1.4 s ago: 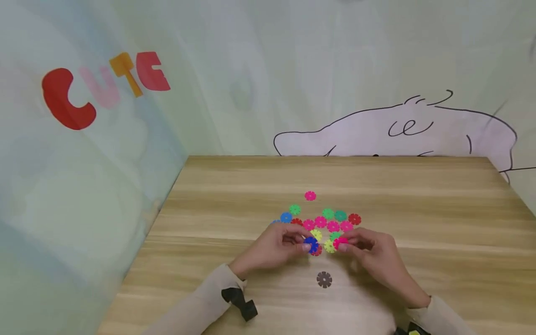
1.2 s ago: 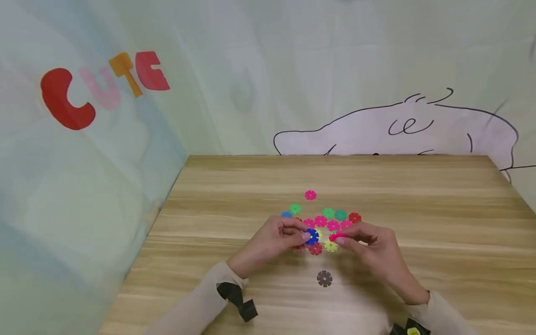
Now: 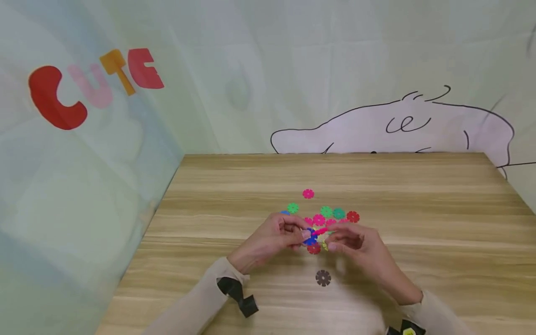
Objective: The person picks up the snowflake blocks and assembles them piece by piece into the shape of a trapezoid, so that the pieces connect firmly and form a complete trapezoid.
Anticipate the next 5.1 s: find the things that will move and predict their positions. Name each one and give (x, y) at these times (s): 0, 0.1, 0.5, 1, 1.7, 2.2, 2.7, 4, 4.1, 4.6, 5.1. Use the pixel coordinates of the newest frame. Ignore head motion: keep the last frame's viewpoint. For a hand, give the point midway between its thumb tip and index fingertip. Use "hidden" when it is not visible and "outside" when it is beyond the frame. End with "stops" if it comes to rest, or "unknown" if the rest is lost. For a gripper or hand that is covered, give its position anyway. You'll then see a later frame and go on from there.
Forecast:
dark blue snowflake block: (310, 237) (303, 231) (292, 225) (297, 235) (297, 237) (299, 241) (294, 238) (297, 246) (297, 247) (295, 240) (294, 240)
pink snowflake block: (320, 232) (312, 226) (301, 219) (308, 230) (306, 236) (308, 237) (303, 230) (307, 241) (306, 240) (303, 233) (303, 233)
brown snowflake block: (322, 277) (322, 277) (323, 277) (327, 232) (317, 234) (318, 232) (314, 227) (317, 238) (317, 238) (315, 230) (314, 227)
red snowflake block: (353, 217) (353, 217) (353, 217) (353, 217) (353, 217) (353, 217) (352, 215) (327, 232) (326, 232) (322, 224) (322, 222)
left hand: (300, 233) (294, 228) (283, 221) (289, 231) (289, 234) (302, 230) (301, 224) (304, 233) (304, 234) (302, 226) (304, 222)
right hand: (315, 240) (313, 255) (310, 273) (316, 229) (307, 231) (311, 229) (344, 209) (316, 233) (316, 234) (334, 218) (330, 222)

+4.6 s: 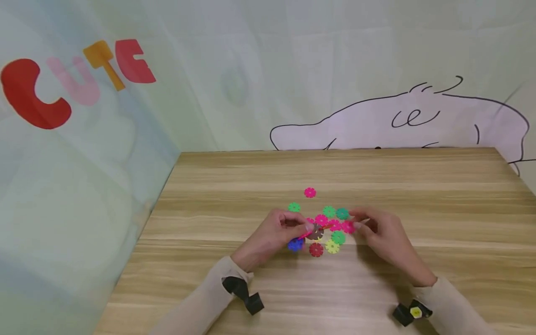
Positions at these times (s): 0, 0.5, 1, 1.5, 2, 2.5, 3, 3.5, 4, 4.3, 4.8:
dark blue snowflake block: (296, 244) (295, 243) (296, 245) (293, 247) (294, 251) (290, 268) (288, 265) (283, 260) (283, 270) (291, 272) (287, 266)
pink snowflake block: (305, 236) (305, 236) (305, 238) (303, 240) (304, 243) (299, 259) (296, 255) (291, 250) (292, 260) (295, 262) (293, 256)
brown snowflake block: (317, 233) (315, 230) (316, 232) (314, 236) (314, 241) (308, 252) (304, 246) (299, 242) (301, 252) hidden hidden
red snowflake block: (325, 227) (325, 225) (326, 226) (324, 231) (324, 236) (318, 245) (313, 238) (307, 235) (309, 246) (308, 245) (308, 241)
pink snowflake block: (348, 226) (345, 223) (340, 221) (335, 226) (333, 231) (324, 237) (319, 229) (314, 226) (316, 237) (316, 235) (315, 231)
teal snowflake block: (343, 214) (343, 214) (343, 214) (343, 214) (343, 214) (343, 214) (344, 213) (330, 224) (330, 236) (328, 233) (325, 228)
right hand: (337, 219) (333, 223) (329, 219) (325, 227) (321, 229) (326, 218) (331, 213) (317, 227) (319, 238) (314, 235) (329, 233)

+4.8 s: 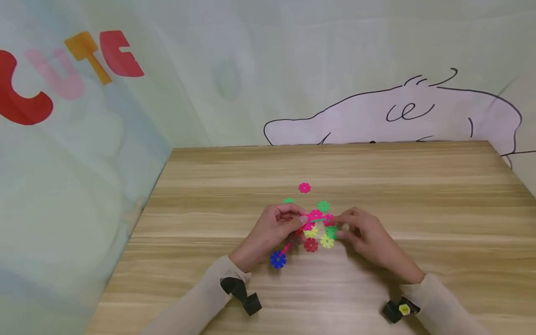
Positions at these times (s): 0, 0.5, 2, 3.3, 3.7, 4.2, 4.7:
dark blue snowflake block: (278, 260) (272, 258) (273, 258) (274, 262) (268, 266) (260, 263) (257, 262)
pink snowflake block: (285, 249) (281, 248) (280, 247) (281, 251) (276, 255) (268, 253) (264, 252)
red snowflake block: (299, 234) (297, 232) (296, 228) hidden (291, 239) (282, 237) hidden
pink snowflake block: (307, 224) (306, 224) (304, 222) (305, 227) (299, 233) (291, 231) (287, 233)
teal snowflake block: (317, 221) (317, 222) (315, 217) (315, 223) (310, 228) (301, 227) (296, 228)
light green snowflake block: (332, 232) (334, 221) (330, 216) (324, 221) (321, 227) (313, 225) (308, 227)
right hand: (322, 227) (318, 224) (315, 211) (311, 213) (324, 201) (310, 205) (313, 213)

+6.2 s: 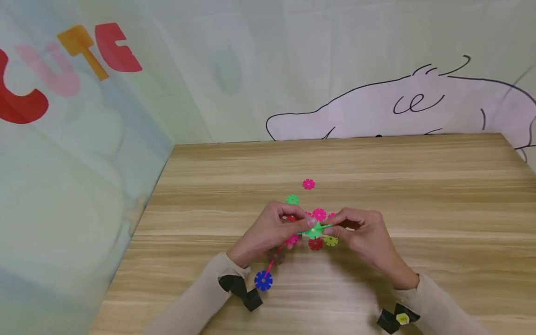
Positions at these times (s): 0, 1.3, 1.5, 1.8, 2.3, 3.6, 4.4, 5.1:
dark blue snowflake block: (264, 280) (263, 272) (263, 273) (263, 274) (265, 278) (270, 300) (272, 302) (272, 307)
pink snowflake block: (271, 266) (268, 261) (268, 261) (268, 262) (271, 266) (271, 285) (273, 288) (272, 293)
brown snowflake block: (278, 255) (273, 251) (273, 251) (273, 250) (274, 254) (272, 272) (274, 273) (273, 278)
pink snowflake block: (291, 240) (289, 235) (289, 235) (288, 234) (289, 238) (276, 249) (277, 250) (277, 254)
teal snowflake block: (301, 234) (299, 231) (298, 230) (298, 228) hidden (286, 241) (286, 241) (285, 246)
light green snowflake block: (314, 231) (312, 228) (312, 226) (311, 226) (309, 229) (297, 234) stops
light green snowflake block: (327, 226) (324, 225) (323, 224) (322, 223) hidden (307, 226) (307, 225) (306, 229)
pink snowflake block: (332, 217) (337, 218) (336, 217) (337, 219) (331, 224) (318, 220) (318, 218) (316, 224)
yellow snowflake block: (331, 240) (331, 240) (331, 240) (331, 240) (331, 240) (334, 234) (335, 228) (326, 224)
right hand: (314, 229) (323, 220) (323, 216) (324, 214) (318, 219) (320, 233) (321, 230) (317, 229)

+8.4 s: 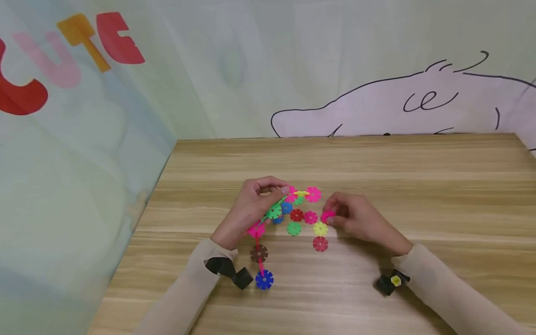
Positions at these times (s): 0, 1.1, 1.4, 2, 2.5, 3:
dark blue snowflake block: (264, 279) (264, 282) (264, 282) (262, 279) (265, 283) (271, 287)
pink snowflake block: (261, 267) (263, 270) (263, 270) (260, 267) (264, 271) (270, 275)
brown snowflake block: (259, 253) (260, 256) (261, 256) (259, 254) (262, 258) (268, 262)
red snowflake block: (258, 242) (261, 245) (261, 245) (259, 243) (262, 247) (268, 252)
pink snowflake block: (256, 230) (260, 233) (260, 234) (259, 233) (262, 237) (267, 242)
teal snowflake block: (264, 220) (267, 224) (267, 225) (266, 224) (270, 228) (276, 232)
light green snowflake block: (274, 211) (278, 216) (278, 216) (277, 216) (280, 219) (286, 224)
light green snowflake block: (281, 201) (287, 206) (287, 206) (285, 207) (289, 210) (293, 215)
pink snowflake block: (290, 195) (295, 200) (295, 200) (294, 199) (297, 204) (302, 209)
yellow snowflake block: (301, 194) (307, 200) (307, 200) (305, 200) (308, 205) (311, 211)
pink snowflake block: (313, 195) (318, 202) (318, 202) (316, 202) (317, 207) (320, 213)
pink snowflake block: (327, 217) (331, 203) (331, 203) (328, 203) (328, 207) (453, 279)
left hand: (280, 188) (285, 194) (285, 195) (284, 195) (286, 199) (293, 204)
right hand: (315, 216) (320, 207) (320, 207) (319, 207) (317, 210) (312, 206)

